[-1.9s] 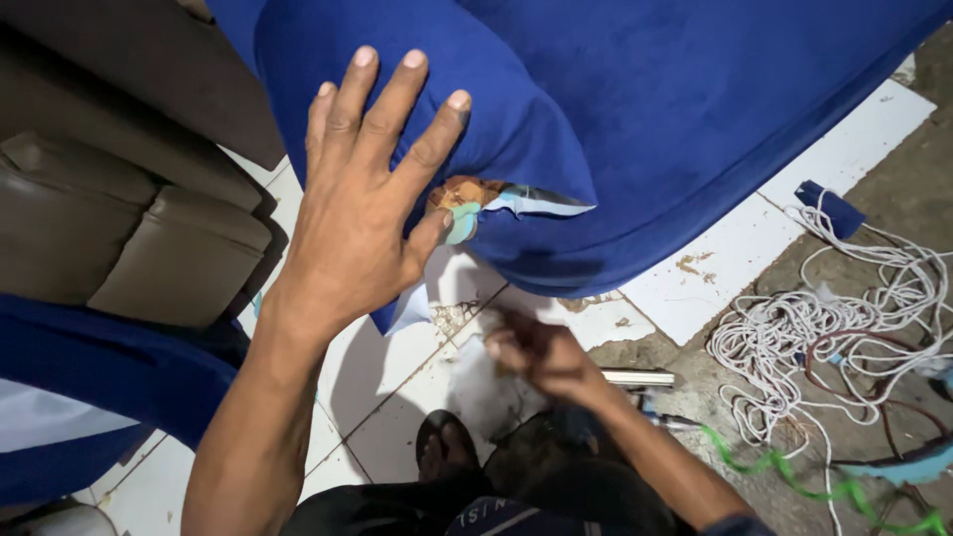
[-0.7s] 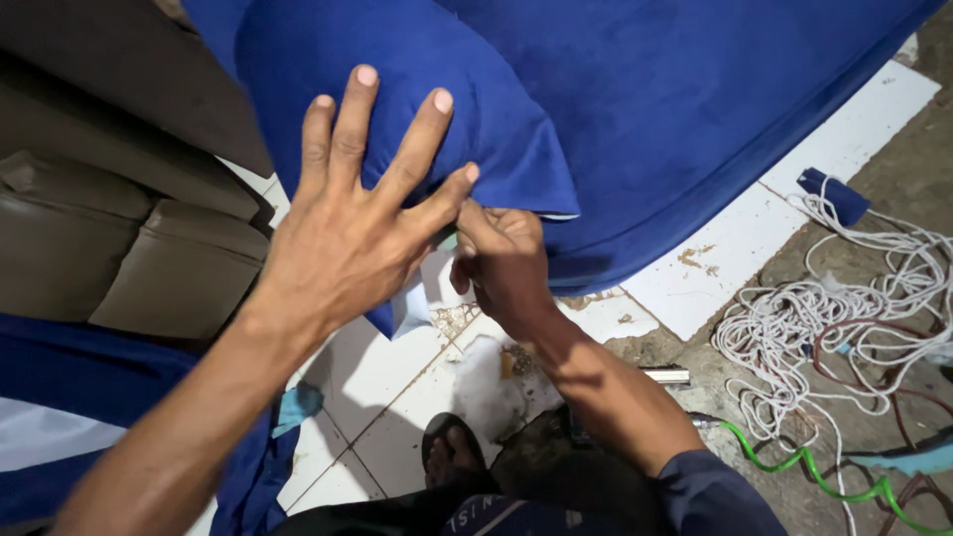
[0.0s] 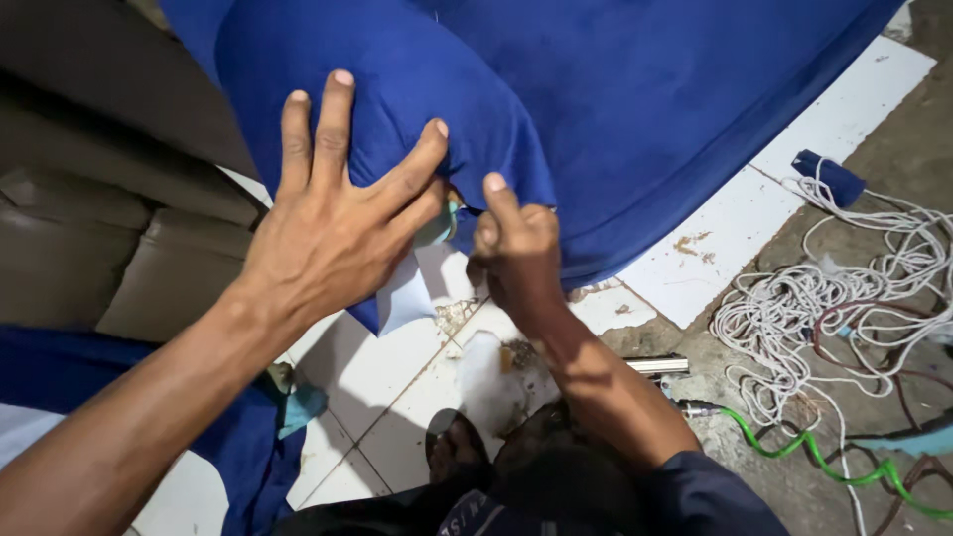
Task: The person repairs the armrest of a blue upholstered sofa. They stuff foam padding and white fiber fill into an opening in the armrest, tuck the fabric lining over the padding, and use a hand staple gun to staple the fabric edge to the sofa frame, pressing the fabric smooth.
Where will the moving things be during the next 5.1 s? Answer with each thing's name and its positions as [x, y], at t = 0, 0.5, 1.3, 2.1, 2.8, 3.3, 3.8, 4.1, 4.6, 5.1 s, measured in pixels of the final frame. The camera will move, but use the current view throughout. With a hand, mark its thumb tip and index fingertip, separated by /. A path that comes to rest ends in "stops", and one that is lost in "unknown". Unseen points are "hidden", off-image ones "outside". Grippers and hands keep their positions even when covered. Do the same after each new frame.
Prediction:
blue pneumatic staple gun: [652, 375] [652, 375] [652, 375] [652, 375] [654, 372] [451, 230] [468, 229] [476, 238] [433, 221] [448, 214]
blue armrest cover fabric: [417, 119] [410, 105] [400, 144] [402, 151] [407, 156] [410, 147] [386, 135] [370, 132] [397, 115] [378, 115]
green coiled air hose: [812, 447] [812, 447] [812, 447] [812, 447] [773, 314] [741, 205] [768, 215] [811, 247] [728, 209] [755, 211]
left hand: [409, 219]/[429, 184] [421, 199]/[451, 147] [515, 220]/[497, 247] [496, 219]/[488, 237] [493, 215]/[486, 237] [488, 222]/[491, 225] [479, 213]/[455, 198] [453, 181]/[453, 180] [472, 186]/[475, 172] [461, 183]/[454, 170]
right hand: [499, 177]/[503, 242] [497, 204]/[488, 239] [526, 242]/[537, 251] [634, 364]/[625, 345] [724, 420]/[719, 406] [630, 224]/[561, 214] [636, 228]/[566, 191] [669, 233]/[581, 184] [635, 192]/[539, 175] [641, 202]/[547, 165]

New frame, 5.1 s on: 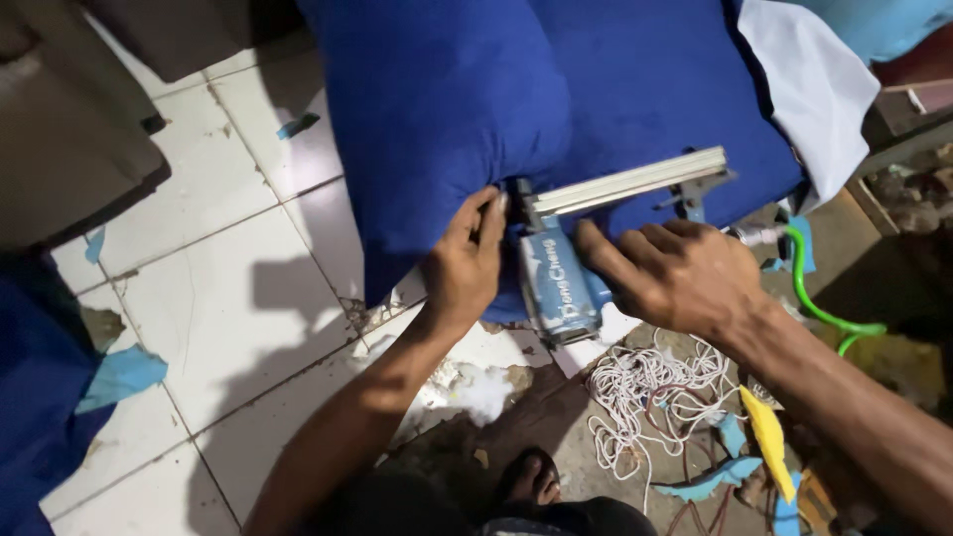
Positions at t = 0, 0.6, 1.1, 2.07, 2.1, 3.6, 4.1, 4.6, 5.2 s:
blue pneumatic staple gun: [599, 247] [588, 234] [586, 251] [577, 288] [587, 302] [675, 426] stops
blue armrest cover fabric: [450, 116] [448, 113] [445, 112] [434, 121] [433, 124] [382, 129] [388, 135] [392, 140] [405, 122]
green coiled air hose: [834, 322] [811, 299] [803, 323] [800, 379] [800, 396] outside stops
left hand: [500, 208]/[493, 194] [498, 204]/[495, 190] [499, 204]/[491, 194] [491, 241]/[482, 231] [491, 242]/[480, 231] [387, 259]/[387, 268] [423, 214]/[424, 197] [421, 214]/[424, 195] [429, 187]/[422, 172]
right hand: [625, 278]/[581, 226] [609, 257]/[578, 218] [606, 275]/[571, 232] [602, 319]/[579, 269] [612, 331]/[591, 282] [512, 265]/[515, 226] [526, 253]/[538, 220] [531, 248]/[538, 225] [526, 234]/[540, 216]

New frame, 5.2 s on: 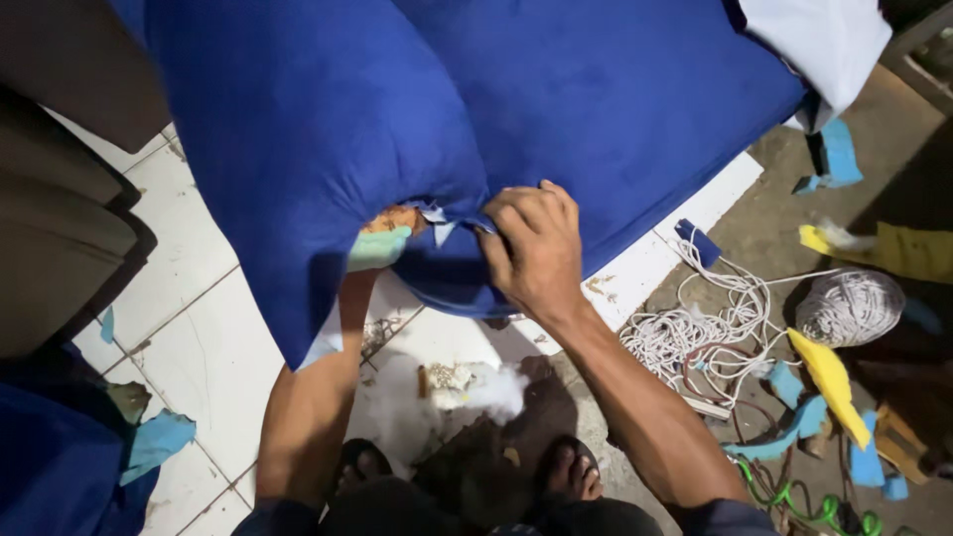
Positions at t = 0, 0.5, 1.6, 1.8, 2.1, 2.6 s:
blue armrest cover fabric: [335, 141] [349, 131] [349, 131] [341, 134] [318, 127] [298, 132]
left hand: [398, 193]/[388, 179] [388, 205]/[379, 199] [425, 296]/[424, 301] [455, 245]/[463, 214] [457, 225]/[470, 206] [423, 260]/[466, 226]
right hand: [479, 234]/[488, 213] [489, 243]/[460, 224] [487, 238]/[500, 197] [493, 225]/[505, 218] [485, 232]/[503, 227] [437, 310]/[445, 312]

